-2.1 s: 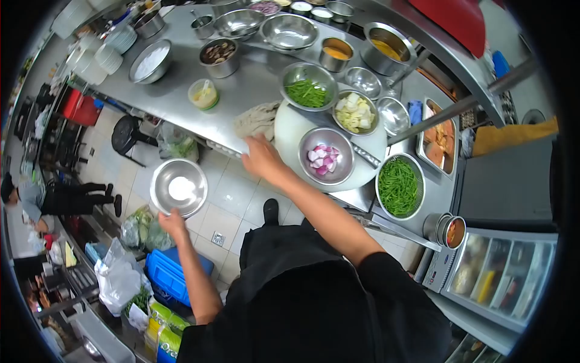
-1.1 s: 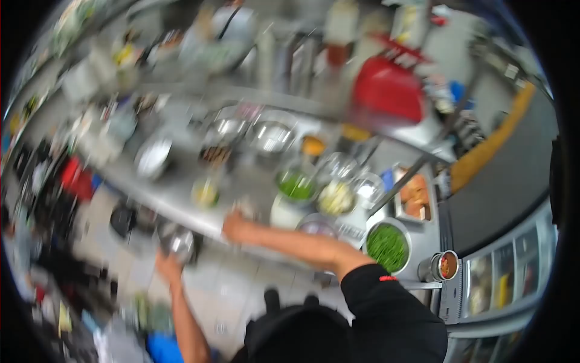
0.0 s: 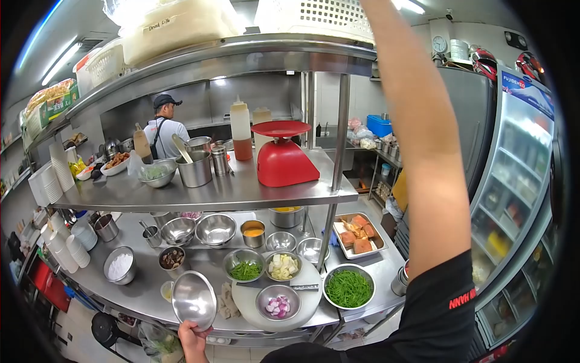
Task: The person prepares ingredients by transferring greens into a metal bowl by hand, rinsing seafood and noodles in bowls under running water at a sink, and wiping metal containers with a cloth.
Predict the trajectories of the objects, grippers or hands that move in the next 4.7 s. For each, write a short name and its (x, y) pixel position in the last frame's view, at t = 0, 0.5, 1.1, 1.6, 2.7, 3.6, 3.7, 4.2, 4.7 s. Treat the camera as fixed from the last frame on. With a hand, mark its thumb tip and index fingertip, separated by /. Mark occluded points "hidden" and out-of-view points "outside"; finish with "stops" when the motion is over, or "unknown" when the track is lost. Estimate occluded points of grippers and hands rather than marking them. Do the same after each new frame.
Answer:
steel mixing bowl: (184, 296) (204, 280) (182, 297) (176, 315) (207, 319) (342, 295) (348, 285) (350, 283) (342, 287)
blue towel: (246, 137) (209, 262) (220, 291) (188, 279) (242, 207) (244, 192) stops

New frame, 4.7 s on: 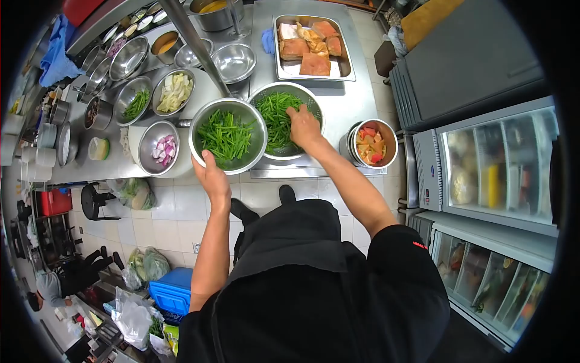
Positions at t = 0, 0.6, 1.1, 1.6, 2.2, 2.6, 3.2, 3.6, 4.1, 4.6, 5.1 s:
steel mixing bowl: (228, 136) (251, 130) (206, 140) (227, 132) (245, 125) (238, 126) (222, 130) (266, 120) (240, 126) (231, 127) (265, 118)
bunch of cut green beans: (226, 135) (243, 134) (206, 142) (226, 134) (245, 126) (240, 126) (223, 131) (260, 125) (241, 127) (232, 128) (258, 123)
left hand: (205, 148)/(202, 138) (221, 136)/(230, 130) (174, 162)/(180, 148) (201, 141)/(203, 134) (214, 137)/(223, 126) (207, 138)/(215, 130) (192, 145)/(198, 136) (231, 125)/(239, 118) (208, 142)/(217, 130) (202, 141)/(208, 132) (231, 123)/(240, 116)
right hand: (294, 125)/(289, 109) (251, 140)/(242, 110) (259, 131)/(262, 106) (281, 103)/(272, 81) (276, 104)/(267, 84) (295, 96)/(293, 86) (300, 112)/(294, 98) (268, 122)/(259, 101) (297, 122)/(296, 100) (304, 111)/(297, 108) (269, 118)/(260, 101)

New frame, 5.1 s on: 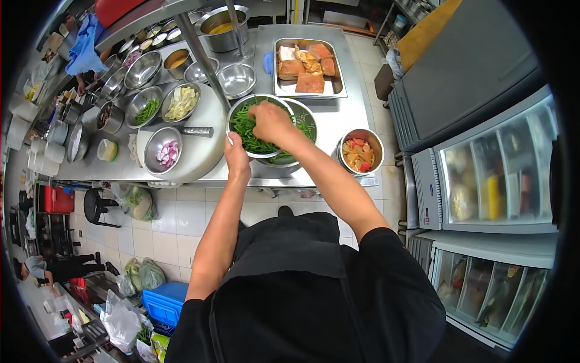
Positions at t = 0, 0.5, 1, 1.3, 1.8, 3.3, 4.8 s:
steel mixing bowl: (259, 126) (254, 128) (252, 126) (218, 120) (210, 129) (259, 122) (115, 173)
bunch of cut green beans: (252, 130) (250, 130) (248, 130) (219, 122) (211, 131) (251, 124) (114, 173)
left hand: (229, 129)/(238, 125) (225, 131)/(236, 126) (221, 127)/(232, 124) (188, 134)/(196, 126) (182, 141)/(189, 134) (226, 126)/(237, 121) (104, 182)/(109, 180)
right hand: (261, 125)/(254, 110) (252, 115)/(252, 104) (248, 122)/(244, 104) (268, 123)/(272, 113) (276, 121)/(272, 109) (247, 115)/(251, 100) (149, 94)/(150, 85)

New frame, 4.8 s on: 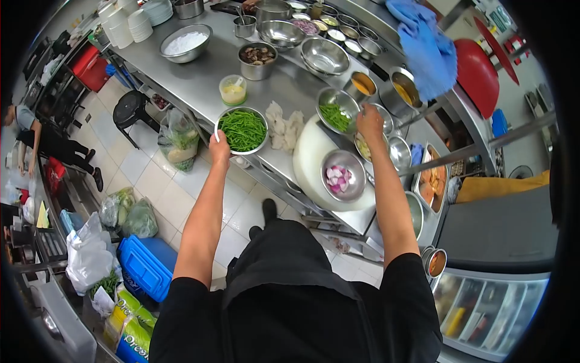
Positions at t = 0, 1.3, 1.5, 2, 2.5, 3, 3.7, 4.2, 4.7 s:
steel mixing bowl: (242, 130) (246, 109) stops
bunch of cut green beans: (242, 130) (246, 110) stops
steel mixing bowl: (338, 111) (162, 307) outside outside (120, 277) (202, 91) (221, 72) (217, 72) (233, 65)
small bunch of cut green beans: (334, 116) (167, 305) outside outside (128, 284) (195, 102) (249, 105) hidden hidden
left hand: (220, 127)/(224, 127) (175, 319)/(171, 316) outside outside (119, 300)/(115, 284) (180, 97)/(182, 92) (208, 75)/(202, 67) (198, 75)/(198, 77) (216, 63)/(214, 60)
right hand: (359, 110)/(364, 102) (118, 281)/(117, 281) (158, 333)/(150, 336) outside (119, 282)/(105, 280) (191, 103)/(192, 88) (239, 104)/(240, 98) (245, 72)/(244, 69) (239, 84)/(231, 81)

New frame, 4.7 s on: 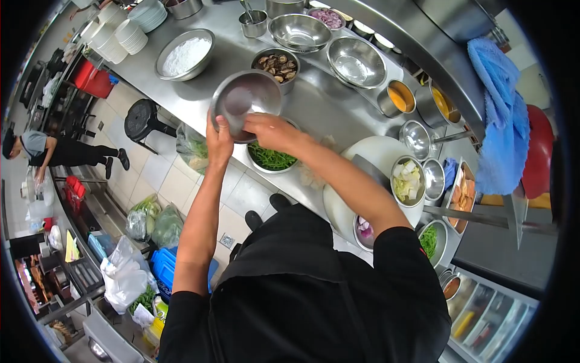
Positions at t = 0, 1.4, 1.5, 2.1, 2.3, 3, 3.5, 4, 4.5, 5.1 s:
steel mixing bowl: (273, 148) (273, 148) (273, 148) (273, 148) (273, 148) (286, 147) (339, 79) (369, 42) (362, 34) (362, 34)
beige rag: (314, 170) (314, 170) (314, 170) (314, 170) (314, 170) (314, 170) (314, 170) (314, 170) (314, 170) (307, 150)
bunch of cut green beans: (272, 153) (272, 153) (272, 153) (272, 153) (272, 153) (286, 147) (339, 78) (369, 41) (362, 34) (362, 34)
steel mixing bowl: (246, 105) (203, 106) (203, 106) (203, 106) (203, 106) (203, 106) (203, 106) (203, 106) (203, 106) (198, 158)
left hand: (223, 112)/(220, 99) (263, 142)/(263, 127) (270, 153)/(274, 140) (267, 139)/(274, 131) (266, 135)/(272, 132) (197, 173)/(195, 171) (203, 252)/(201, 251) (215, 262)/(212, 262) (181, 142)/(186, 145) (192, 175)/(190, 167)
right hand: (257, 129)/(247, 127) (279, 139)/(280, 126) (277, 148)/(278, 137) (286, 138)/(285, 135) (288, 132)/(287, 130) (308, 134)/(311, 131) (392, 37)/(393, 39) (385, 46)/(387, 50) (387, 36)/(389, 40) (296, 168)/(301, 153)

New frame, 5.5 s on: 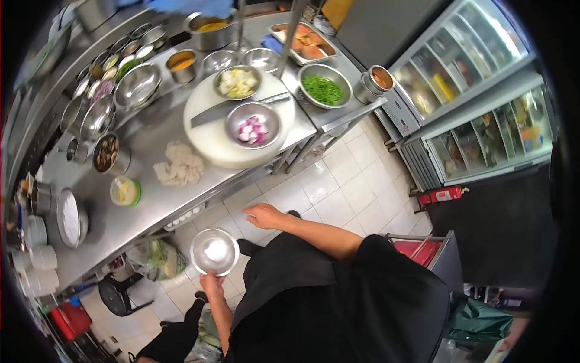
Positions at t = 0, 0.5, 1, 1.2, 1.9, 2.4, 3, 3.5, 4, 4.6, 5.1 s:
steel mixing bowl: (214, 252) (373, 184) (410, 143) (408, 112) (372, 53) (338, 18) outside outside outside outside outside
left hand: (215, 268)/(208, 260) (361, 184)/(355, 181) (400, 134)/(393, 132) (413, 111)/(407, 109) (389, 38)/(387, 34) outside outside outside outside outside outside
right hand: (248, 217)/(244, 208) (379, 190)/(375, 189) (416, 149)/(413, 151) (415, 114)/(412, 117) (378, 51)/(376, 53) (345, 16)/(343, 18) outside outside outside outside outside

